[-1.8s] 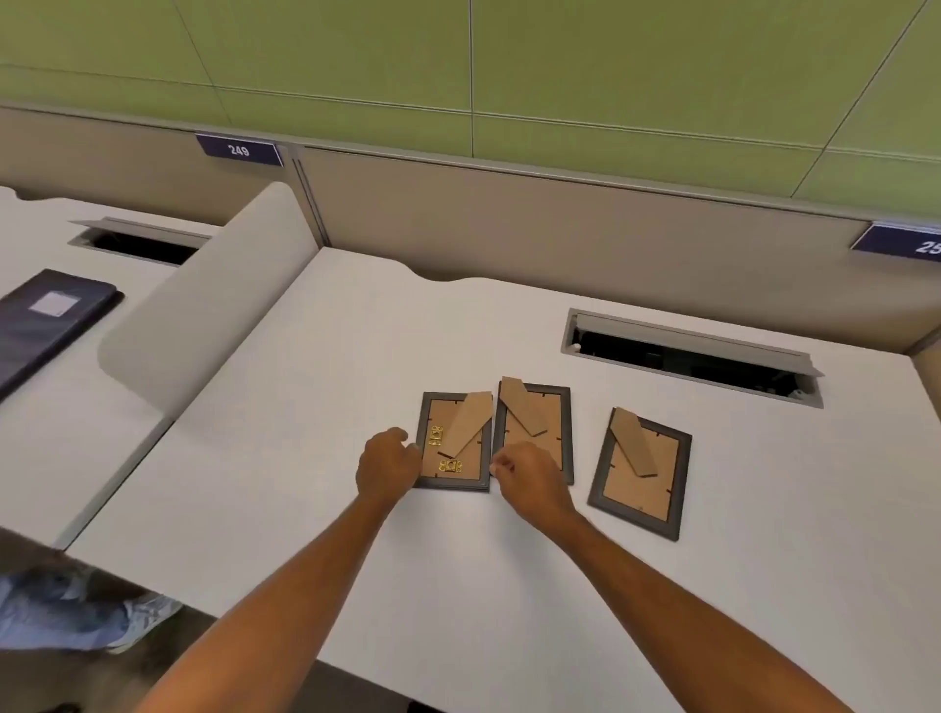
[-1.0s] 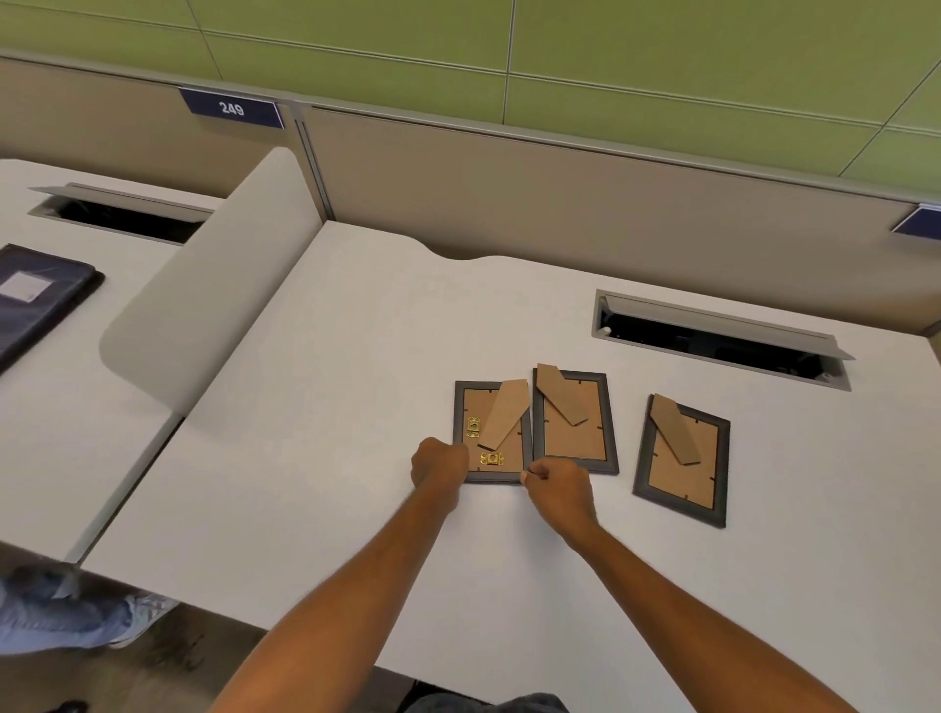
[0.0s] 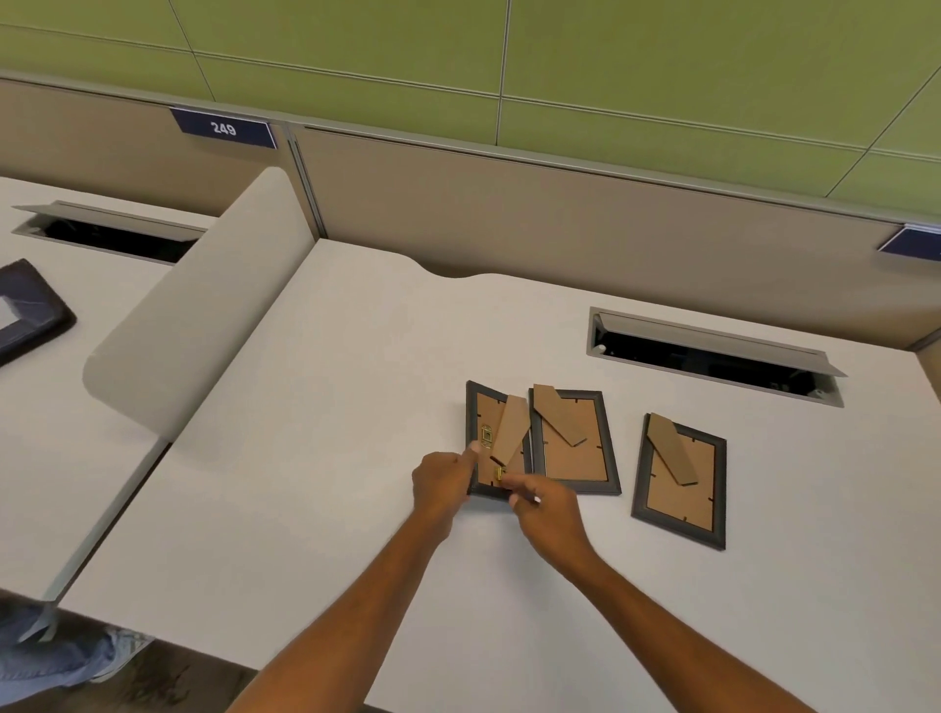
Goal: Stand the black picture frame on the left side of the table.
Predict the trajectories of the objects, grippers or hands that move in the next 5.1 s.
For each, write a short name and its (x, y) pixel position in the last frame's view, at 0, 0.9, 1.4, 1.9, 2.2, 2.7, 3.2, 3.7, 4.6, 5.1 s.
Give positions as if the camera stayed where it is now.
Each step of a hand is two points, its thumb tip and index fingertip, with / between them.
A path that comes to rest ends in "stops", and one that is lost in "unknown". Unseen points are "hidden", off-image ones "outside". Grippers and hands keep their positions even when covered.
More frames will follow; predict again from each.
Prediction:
black picture frame with flower print: (498, 440) (505, 422) (504, 412) (505, 406) (490, 404) (465, 392) (446, 375) (433, 369) stops
left hand: (470, 442)/(470, 478) (464, 424)/(467, 437) (450, 380)/(468, 431) (454, 397)/(468, 409) (439, 402)/(452, 411) (416, 397)/(432, 396) (403, 388)/(415, 384) (394, 386)/(402, 377) (379, 404)/(385, 394) (432, 452)/(445, 435)
right hand: (517, 499)/(503, 476) (545, 457)/(532, 412) (542, 424)/(527, 407) (532, 395)/(534, 377) (518, 390)/(520, 372) (491, 348)/(482, 376) (485, 305)/(451, 332) (464, 310)/(437, 329) (486, 319)/(465, 340) (573, 352)/(537, 375)

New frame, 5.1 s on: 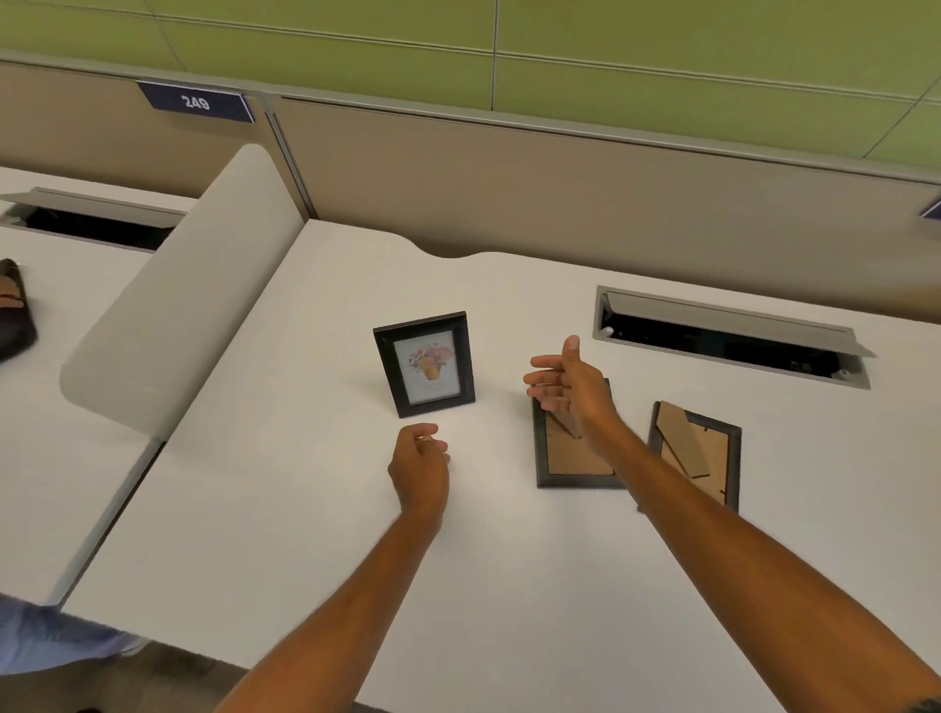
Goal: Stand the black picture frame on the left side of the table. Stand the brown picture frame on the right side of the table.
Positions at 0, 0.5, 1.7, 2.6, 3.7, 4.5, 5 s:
brown picture frame with donut print: (696, 458) (696, 458) (701, 467) (732, 452) (713, 422) (702, 400) (694, 385)
left hand: (429, 451)/(442, 433) (598, 486)/(617, 481) (649, 500)/(669, 488) (678, 459)/(697, 439) (670, 388)/(678, 388) (660, 367)/(659, 361) (651, 357)/(651, 348)
right hand: (577, 343)/(539, 367) (739, 411)/(696, 429) (747, 492)/(746, 497) (796, 454)/(785, 462) (799, 399)/(785, 399) (795, 361)/(725, 379) (773, 345)/(721, 357)

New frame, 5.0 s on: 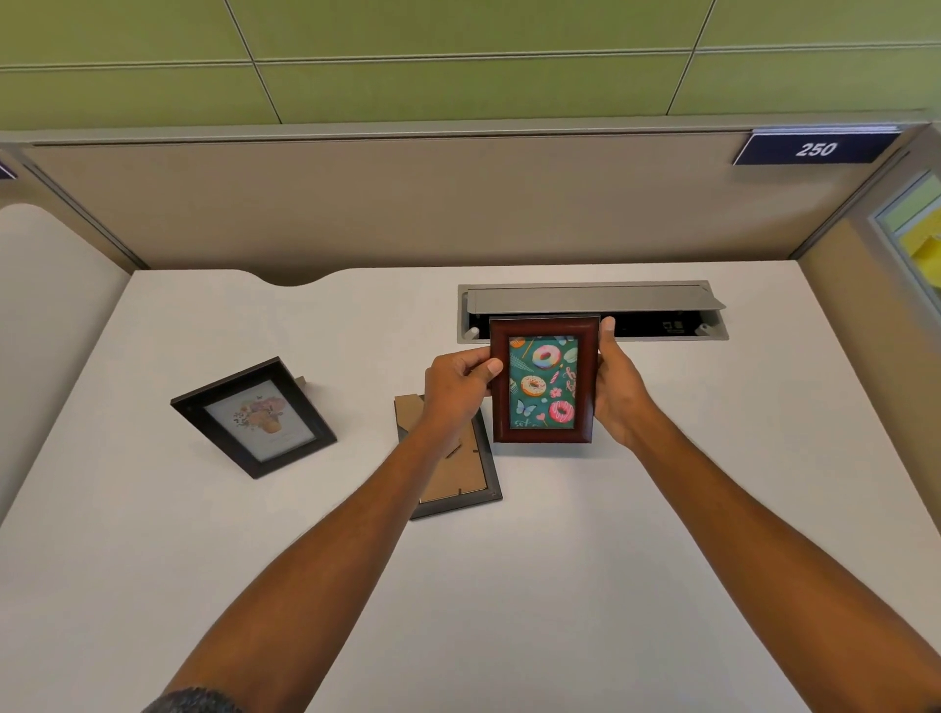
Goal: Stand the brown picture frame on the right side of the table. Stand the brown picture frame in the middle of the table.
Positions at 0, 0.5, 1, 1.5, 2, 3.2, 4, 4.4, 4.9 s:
brown picture frame with birthday print: (453, 462) (453, 462) (453, 462) (453, 462) (453, 462) (425, 443) (400, 417) (394, 420) (394, 408)
left hand: (491, 362)/(494, 351) (486, 363)/(491, 348) (490, 367)/(493, 355) (421, 394)/(439, 399) (387, 460)/(401, 483) (356, 478)/(368, 443) (349, 418)/(357, 398) (338, 402)/(348, 387) (336, 388)/(348, 375)
right hand: (603, 327)/(562, 346) (596, 333)/(558, 345) (595, 337)/(554, 348) (607, 420)/(603, 415) (509, 474)/(501, 472) (470, 450)/(474, 450) (456, 414)/(450, 399) (438, 377)/(444, 394) (444, 346)/(419, 382)

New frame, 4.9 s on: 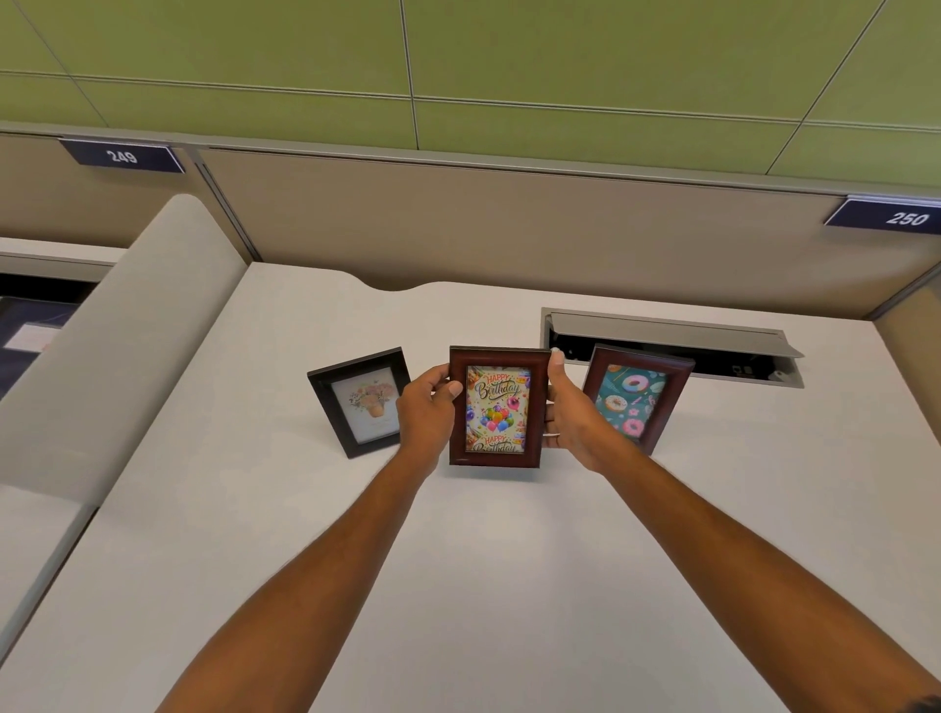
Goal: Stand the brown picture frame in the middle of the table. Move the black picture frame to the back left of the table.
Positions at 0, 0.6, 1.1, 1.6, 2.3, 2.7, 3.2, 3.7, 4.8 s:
black picture frame with flower print: (365, 403) (365, 403) (365, 403) (365, 403) (365, 403) (365, 403) (365, 403) (370, 403) (255, 289)
brown picture frame with birthday print: (497, 407) (500, 388) stops
left hand: (448, 382)/(457, 373) (453, 368)/(460, 354) (451, 374)/(458, 358) (454, 374)/(460, 366) (438, 449)/(431, 443) (380, 465)/(387, 466) (303, 416)/(323, 421) (301, 382)/(344, 389) (185, 259)/(225, 266)
right hand: (555, 355)/(519, 387) (559, 341)/(520, 364) (554, 341)/(520, 357) (554, 343)/(517, 356) (529, 410)/(546, 394) (472, 423)/(475, 413) (388, 382)/(411, 372) (396, 346)/(380, 374) (272, 235)/(264, 264)

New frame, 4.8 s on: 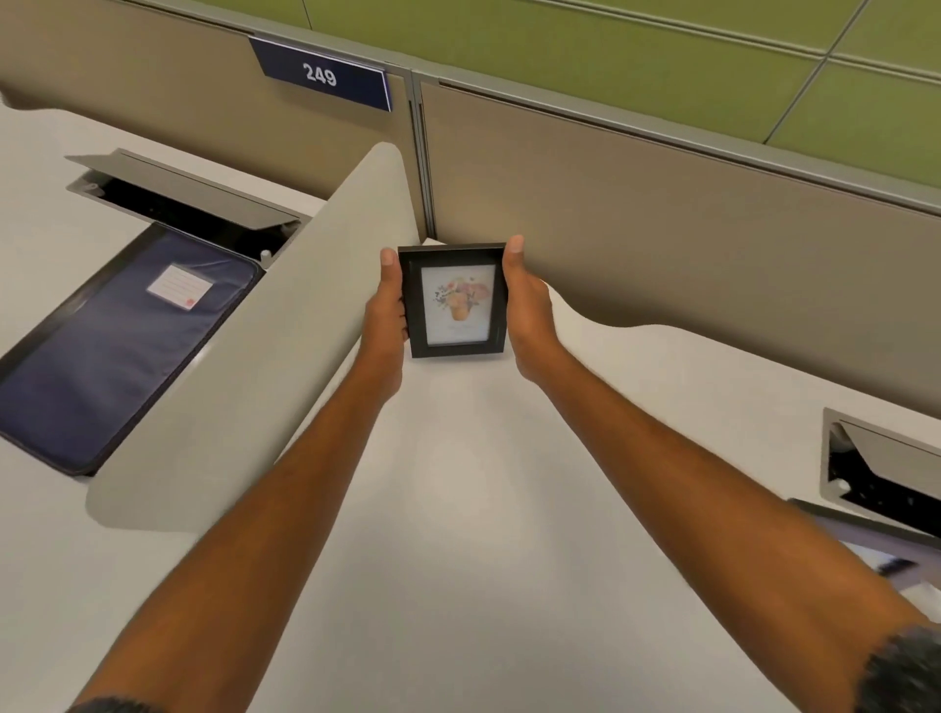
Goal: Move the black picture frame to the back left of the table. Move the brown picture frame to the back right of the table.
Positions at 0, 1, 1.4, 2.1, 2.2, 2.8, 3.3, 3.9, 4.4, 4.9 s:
black picture frame with flower print: (456, 301) (434, 246) stops
left hand: (391, 253)/(431, 265) (382, 198)/(409, 211) (383, 246)/(396, 256) (490, 403)/(501, 409) (524, 442)/(534, 445) outside outside outside outside outside
right hand: (512, 239)/(479, 273) (480, 181)/(454, 223) (512, 199)/(496, 236) (590, 371)/(566, 392) (635, 442)/(609, 453) outside outside outside outside outside

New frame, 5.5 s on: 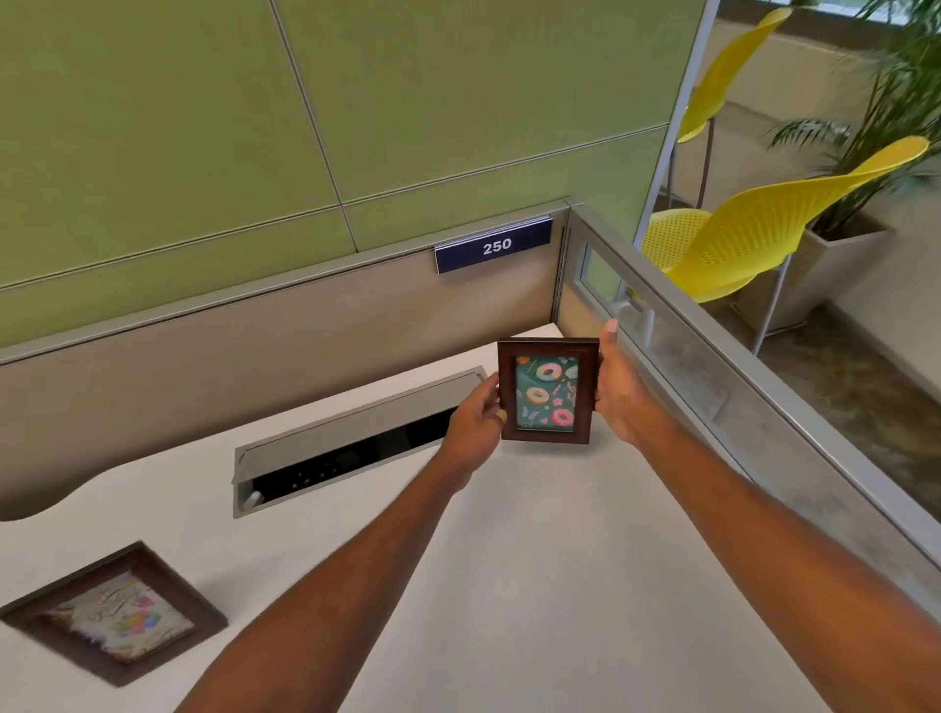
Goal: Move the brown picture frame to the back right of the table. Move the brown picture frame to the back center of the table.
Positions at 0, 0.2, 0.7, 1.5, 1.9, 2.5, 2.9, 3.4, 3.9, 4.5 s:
brown picture frame with donut print: (547, 391) (554, 361) (540, 327) stops
left hand: (498, 408)/(513, 374) (507, 370)/(519, 342) (497, 336)/(510, 314) (499, 332)/(507, 310) (498, 338)/(488, 320) (456, 437)/(473, 423) (377, 550)/(400, 531) (154, 678)/(181, 661) outside/(19, 670) outside/(60, 608)
right hand: (610, 318)/(563, 349) (614, 294)/(569, 321) (595, 270)/(559, 293) (594, 276)/(559, 296) (592, 293)/(567, 303) (554, 397)/(541, 413) (445, 483)/(435, 500) (254, 562)/(252, 585) (150, 557)/(170, 579) (136, 538)/(141, 561)

